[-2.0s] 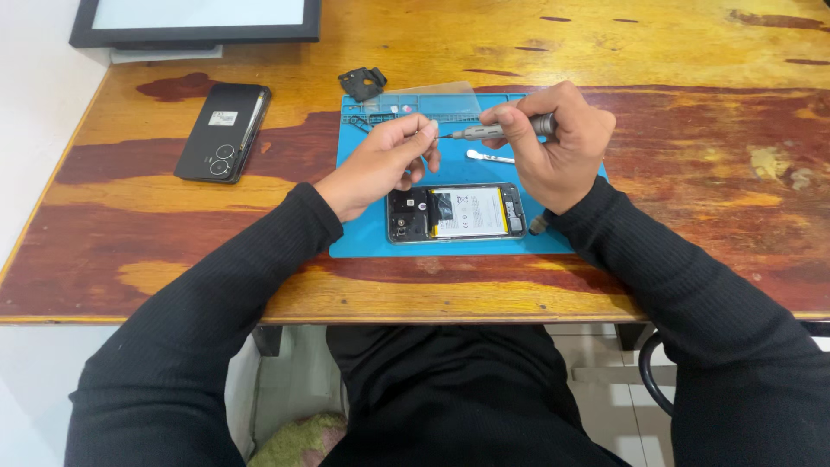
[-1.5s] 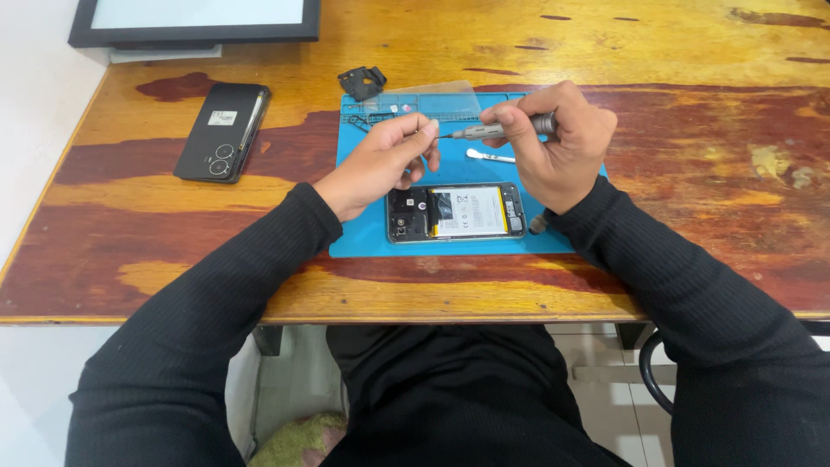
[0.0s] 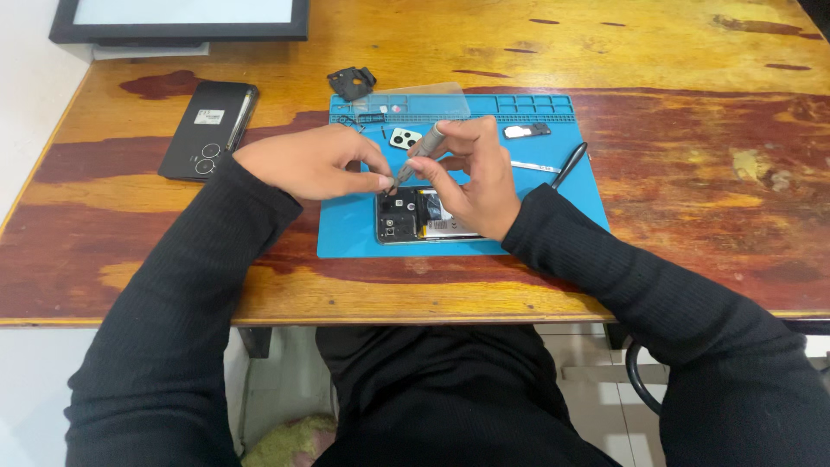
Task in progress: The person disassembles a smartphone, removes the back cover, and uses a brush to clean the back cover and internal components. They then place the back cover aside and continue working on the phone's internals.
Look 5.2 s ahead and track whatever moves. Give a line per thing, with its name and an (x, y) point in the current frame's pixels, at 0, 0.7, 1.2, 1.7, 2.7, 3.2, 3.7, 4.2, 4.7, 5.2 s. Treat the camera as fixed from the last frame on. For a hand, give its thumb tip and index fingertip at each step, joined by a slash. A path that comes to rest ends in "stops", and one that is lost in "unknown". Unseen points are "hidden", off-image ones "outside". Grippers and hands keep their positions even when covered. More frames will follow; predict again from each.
silver precision screwdriver: (419, 153) (412, 160) (381, 155) (366, 161) (371, 164) (378, 162) (385, 160) (382, 156) (378, 155) (456, 147)
left hand: (386, 187)/(389, 187) (382, 191)/(380, 188) (379, 195)/(369, 189) (379, 196)/(396, 170) (364, 183)/(359, 175) (360, 160)/(353, 149) (364, 166)/(347, 157) (362, 164)/(348, 152) (365, 166)/(351, 151) (368, 169)/(346, 159)
right hand: (417, 163)/(443, 129) (411, 170)/(429, 139) (386, 168)/(384, 138) (370, 168)/(357, 132) (369, 173)/(371, 149) (377, 156)/(386, 148) (382, 145)/(400, 137) (381, 162)/(389, 139) (371, 178)/(376, 137) (506, 123)/(481, 91)

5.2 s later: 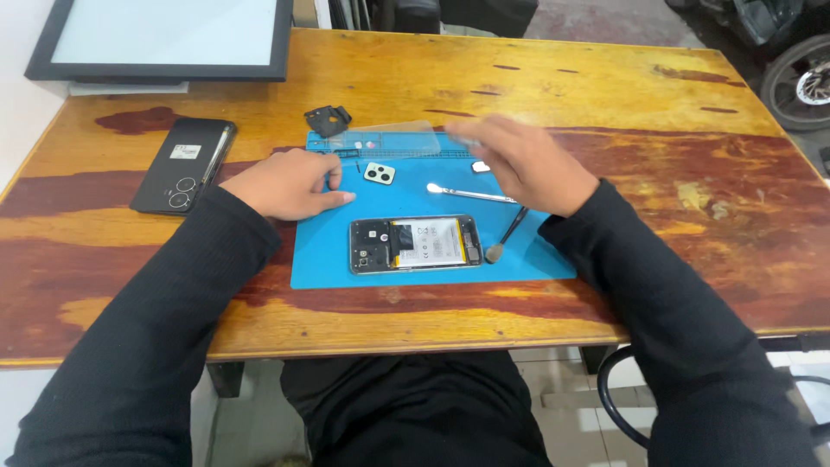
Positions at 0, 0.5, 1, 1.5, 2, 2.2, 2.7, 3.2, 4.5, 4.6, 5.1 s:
silver precision screwdriver: (433, 177) (485, 169) stops
pale square camera lens cover: (379, 173) (394, 172) (386, 235) (388, 252) (385, 254) stops
left hand: (349, 199)/(328, 190) (389, 186)/(389, 163) (380, 251)/(373, 230) (386, 271)/(371, 240) (430, 287)/(418, 240) (512, 413)/(536, 394) (544, 453)/(560, 441) (547, 441)/(581, 429) (383, 259)/(391, 170) (385, 259)/(391, 169) (355, 170)/(344, 127)
right hand: (477, 154)/(452, 126) (476, 180)/(463, 164) stops

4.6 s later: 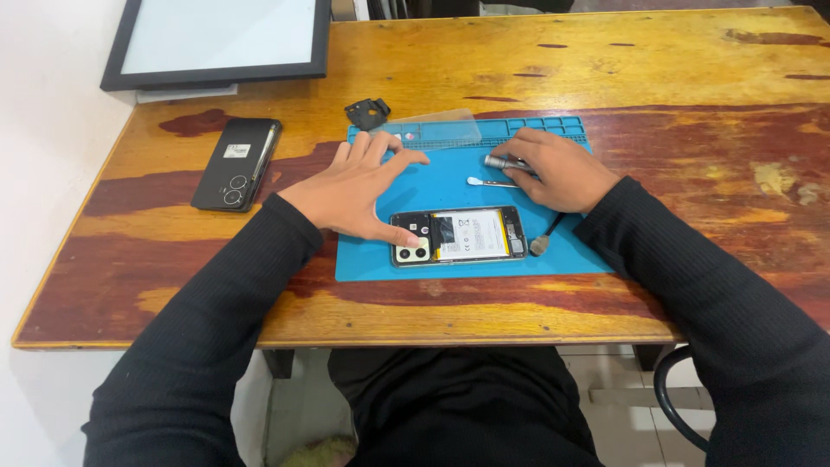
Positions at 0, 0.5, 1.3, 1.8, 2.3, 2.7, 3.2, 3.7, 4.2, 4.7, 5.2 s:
transparent phone back cover: (425, 131) (425, 131) (425, 131) (425, 131) (425, 125) (421, 125) (423, 122) (417, 120) (454, 141) (456, 144) (448, 145)
left hand: (414, 252)/(422, 161) (386, 162)/(375, 120) (393, 153)/(389, 147) (396, 152)/(389, 133) (392, 156)/(388, 146) (366, 158)/(356, 155) (375, 146)/(373, 140) (372, 122)/(369, 119) (387, 126)/(385, 128) (389, 128)/(388, 128) (417, 181)/(408, 114)
right hand: (508, 172)/(495, 156) (507, 171)/(493, 153) (507, 175)/(493, 157) (506, 176)/(492, 158) (507, 173)/(493, 154) (507, 172)/(492, 153) (505, 172)/(492, 153) (503, 174)/(491, 148) (485, 177)/(517, 77) (485, 183)/(503, 102) (490, 164)/(505, 166)

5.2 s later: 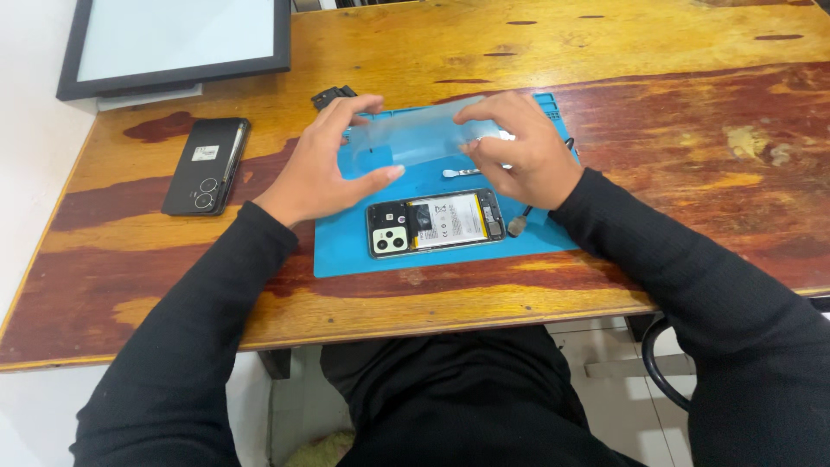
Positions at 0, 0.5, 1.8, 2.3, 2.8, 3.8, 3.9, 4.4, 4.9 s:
transparent phone back cover: (423, 136) (416, 144) (433, 216) (433, 219) (434, 220) (427, 223) stops
left hand: (395, 175)/(380, 107) (390, 184)/(376, 105) (390, 267)/(402, 196) (387, 270)/(401, 200) (388, 269)/(401, 201) (383, 264)/(410, 202) (382, 266)/(406, 202) (390, 263)/(398, 223) (387, 264)/(397, 228)
right hand: (467, 153)/(482, 154) (456, 183)/(461, 94) (476, 251)/(462, 188) (479, 255)/(462, 191) (479, 254)/(464, 192) (472, 257)/(462, 196) (471, 257)/(459, 194) (465, 258)/(444, 221) (465, 262)/(444, 225)

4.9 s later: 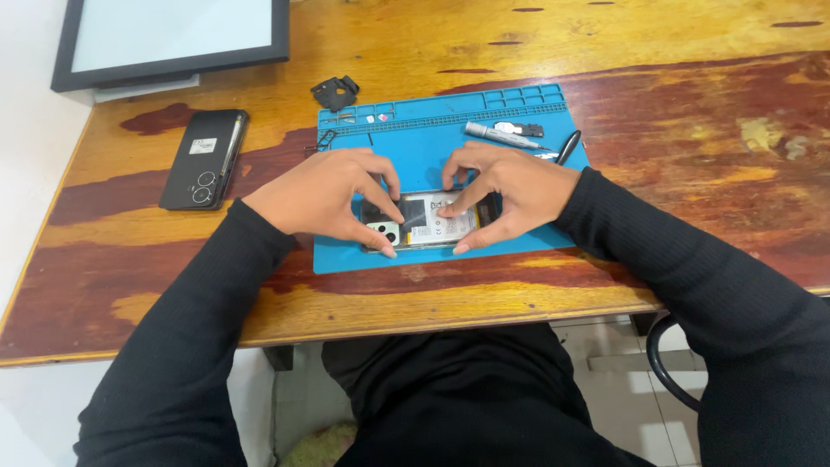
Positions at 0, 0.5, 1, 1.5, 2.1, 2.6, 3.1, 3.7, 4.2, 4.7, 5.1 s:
opened smartphone with exposed battery: (428, 219) (433, 219) (433, 218) (415, 213) (414, 211) (422, 209) (434, 206) (443, 205) stops
transparent phone back cover: (428, 219) (433, 218) (433, 218) (414, 213) (414, 211) (422, 209) (434, 206) (442, 205) stops
left hand: (387, 258)/(397, 221) (399, 254)/(396, 226) (418, 256)/(425, 191) (393, 246)/(398, 184) (387, 252)/(392, 184) (393, 259)/(408, 185) (395, 253)/(403, 181) (394, 251)/(405, 181) (394, 245)/(406, 184) (394, 249)/(402, 188) (399, 238)/(403, 187)
right hand: (466, 256)/(444, 218) (485, 177)/(485, 150) (512, 139)/(514, 123) (510, 141)/(511, 128) (445, 251)/(426, 199) (464, 242)/(441, 203) (481, 239)/(458, 195) (488, 238)/(461, 197) (481, 240)/(464, 196) (457, 243)/(422, 199) (445, 240)/(419, 204)

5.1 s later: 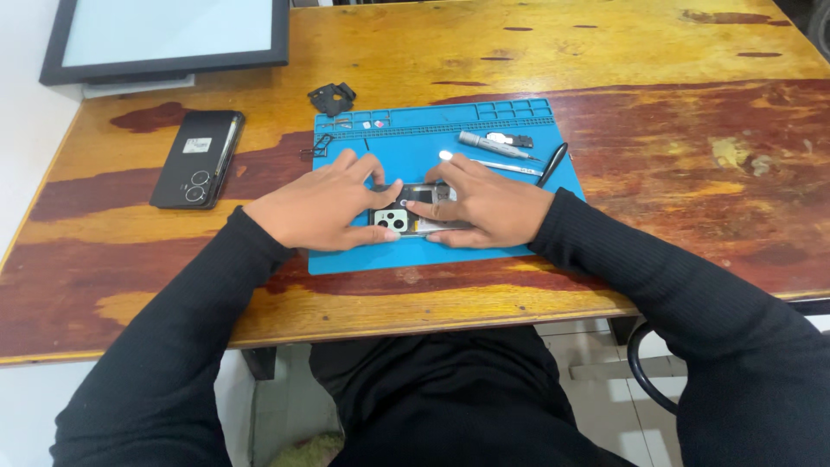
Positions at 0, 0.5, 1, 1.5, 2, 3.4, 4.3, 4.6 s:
opened smartphone with exposed battery: (434, 210) (466, 170) (575, 90) (573, 110) (575, 120) (578, 133) stops
pale square camera lens cover: (390, 221) (422, 175) (543, 77) (548, 90) (558, 93) (566, 102) stops
transparent phone back cover: (434, 210) (466, 170) (575, 90) (573, 110) (575, 120) (578, 133) stops
left hand: (391, 240)/(396, 192) (399, 229)/(390, 133) (394, 235)/(388, 157) (364, 253)/(395, 171) stops
right hand: (436, 244)/(411, 208) (466, 201)/(447, 164) (559, 100)/(568, 77) (561, 117)/(576, 97) (558, 122)/(581, 105) (567, 120)/(588, 106) (572, 93)/(571, 77) (569, 95)/(567, 85)

